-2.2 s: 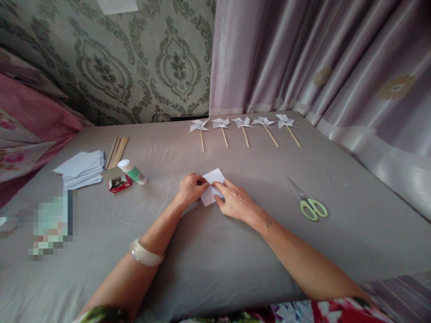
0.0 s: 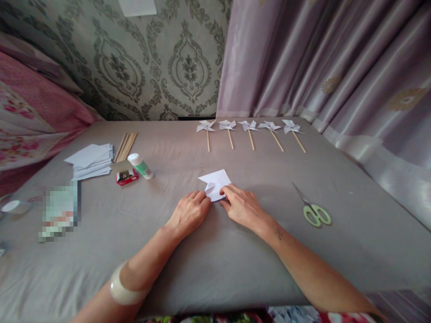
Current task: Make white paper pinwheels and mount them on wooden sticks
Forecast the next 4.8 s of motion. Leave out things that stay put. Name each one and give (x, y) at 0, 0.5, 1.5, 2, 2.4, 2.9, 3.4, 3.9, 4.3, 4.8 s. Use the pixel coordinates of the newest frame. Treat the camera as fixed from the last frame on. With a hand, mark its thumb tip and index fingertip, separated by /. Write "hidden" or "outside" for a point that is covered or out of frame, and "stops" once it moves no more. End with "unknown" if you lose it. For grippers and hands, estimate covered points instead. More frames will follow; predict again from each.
left hand: (208, 204)/(205, 207) (207, 202)/(211, 201) (211, 201)/(213, 199) stops
right hand: (223, 202)/(221, 197) (217, 205)/(215, 209) (219, 197)/(217, 199) (218, 195)/(221, 190) (218, 195)/(223, 188) (219, 195)/(223, 188) (218, 195)/(222, 189) (218, 195)/(218, 194) (218, 195)/(214, 194) (219, 195)/(214, 195)

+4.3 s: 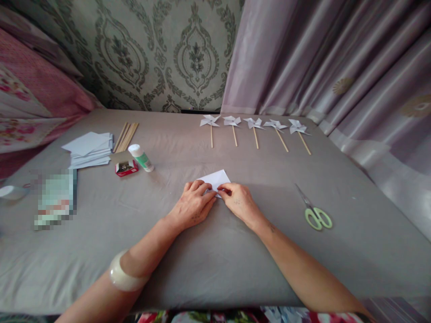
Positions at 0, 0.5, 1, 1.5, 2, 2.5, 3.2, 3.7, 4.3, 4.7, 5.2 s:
left hand: (215, 200)/(218, 195) (215, 200)/(218, 196) (211, 195)/(212, 195) (207, 189)/(205, 191) (205, 193)/(203, 195) (199, 174)/(200, 173) (205, 174)/(208, 172) (208, 195)/(210, 196) (209, 195)/(210, 196) (209, 196)/(214, 191) (210, 196)/(216, 192)
right hand: (220, 192)/(216, 191) (221, 192)/(215, 192) (223, 194)/(218, 195) (226, 187)/(219, 188) (241, 184)/(233, 175) (228, 195)/(218, 186) (215, 200)/(216, 201) (216, 198)/(215, 201) (218, 194)/(217, 194) (220, 193)/(220, 190) (219, 192)/(221, 187)

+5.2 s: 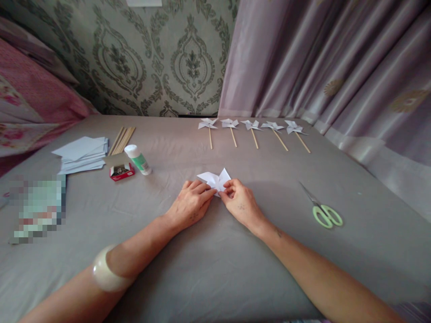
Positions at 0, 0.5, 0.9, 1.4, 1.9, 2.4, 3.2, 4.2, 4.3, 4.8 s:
left hand: (212, 197)/(218, 193) (212, 198)/(217, 194) (212, 198)/(217, 195) (212, 198)/(217, 195) (212, 198)/(217, 195) (211, 199)/(217, 195) (212, 199)/(215, 199) (210, 191)/(206, 192) (210, 191)/(203, 192) (203, 191)/(202, 193)
right hand: (221, 193)/(223, 188) (221, 193)/(223, 187) (221, 193)/(223, 188) (221, 193)/(223, 188) (221, 193)/(221, 189) (221, 193)/(215, 191) (222, 195)/(216, 197) (222, 191)/(216, 192) (226, 187)/(217, 187) (240, 177)/(232, 173)

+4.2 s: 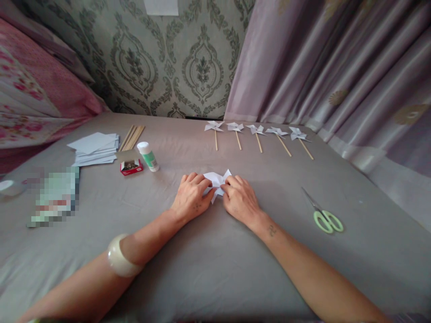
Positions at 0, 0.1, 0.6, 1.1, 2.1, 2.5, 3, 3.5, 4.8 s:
left hand: (215, 190)/(211, 190) (215, 190)/(208, 190) (208, 190)/(207, 192) (199, 175)/(199, 176) (208, 189)/(209, 190) (207, 196)/(209, 198) (211, 199)/(209, 203) (214, 201)/(211, 203) (214, 201)/(212, 203)
right hand: (227, 190)/(220, 191) (231, 187)/(221, 186) (244, 178)/(236, 174) (237, 188)/(226, 178) (219, 202)/(220, 206) (219, 201)/(218, 204) (221, 196)/(218, 196) (221, 194)/(220, 192) (219, 193)/(219, 192)

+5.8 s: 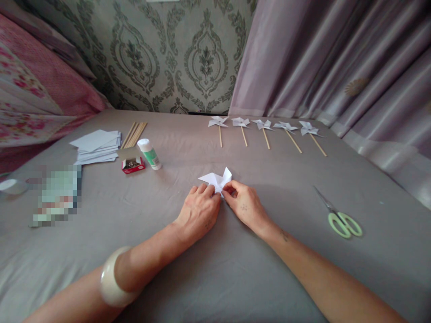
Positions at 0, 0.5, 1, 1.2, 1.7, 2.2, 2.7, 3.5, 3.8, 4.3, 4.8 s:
left hand: (217, 202)/(216, 202) (218, 201)/(217, 201) (217, 202)/(216, 204) (217, 201)/(217, 204) (219, 202)/(216, 203) (219, 202)/(217, 204) (210, 184)/(210, 190) (108, 145)/(108, 144) (113, 148)/(114, 147) (126, 163)/(130, 163) (132, 165)/(136, 168)
right hand: (225, 192)/(221, 192) (224, 193)/(218, 191) (225, 196)/(219, 199) (224, 196)/(219, 199) (233, 188)/(223, 183) (224, 193)/(218, 193) (227, 192)/(216, 190) (243, 177)/(239, 178) (241, 179)/(239, 181) (238, 181)/(237, 182) (236, 182)/(235, 183)

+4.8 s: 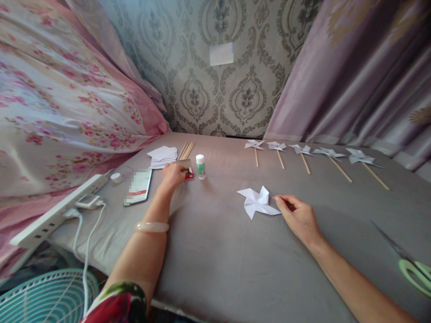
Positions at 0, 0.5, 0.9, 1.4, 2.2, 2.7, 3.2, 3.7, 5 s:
small metal thumbtack: hidden hidden hidden hidden hidden (184, 170) (185, 170) (183, 168) (262, 202)
right hand: (276, 198)/(274, 200) (274, 198)/(273, 202) (275, 199)/(273, 202) (274, 199)/(272, 202) (274, 199)/(272, 202) (273, 200)/(271, 202) (274, 200)/(272, 202) (273, 199)/(272, 202) (265, 209)/(260, 207)

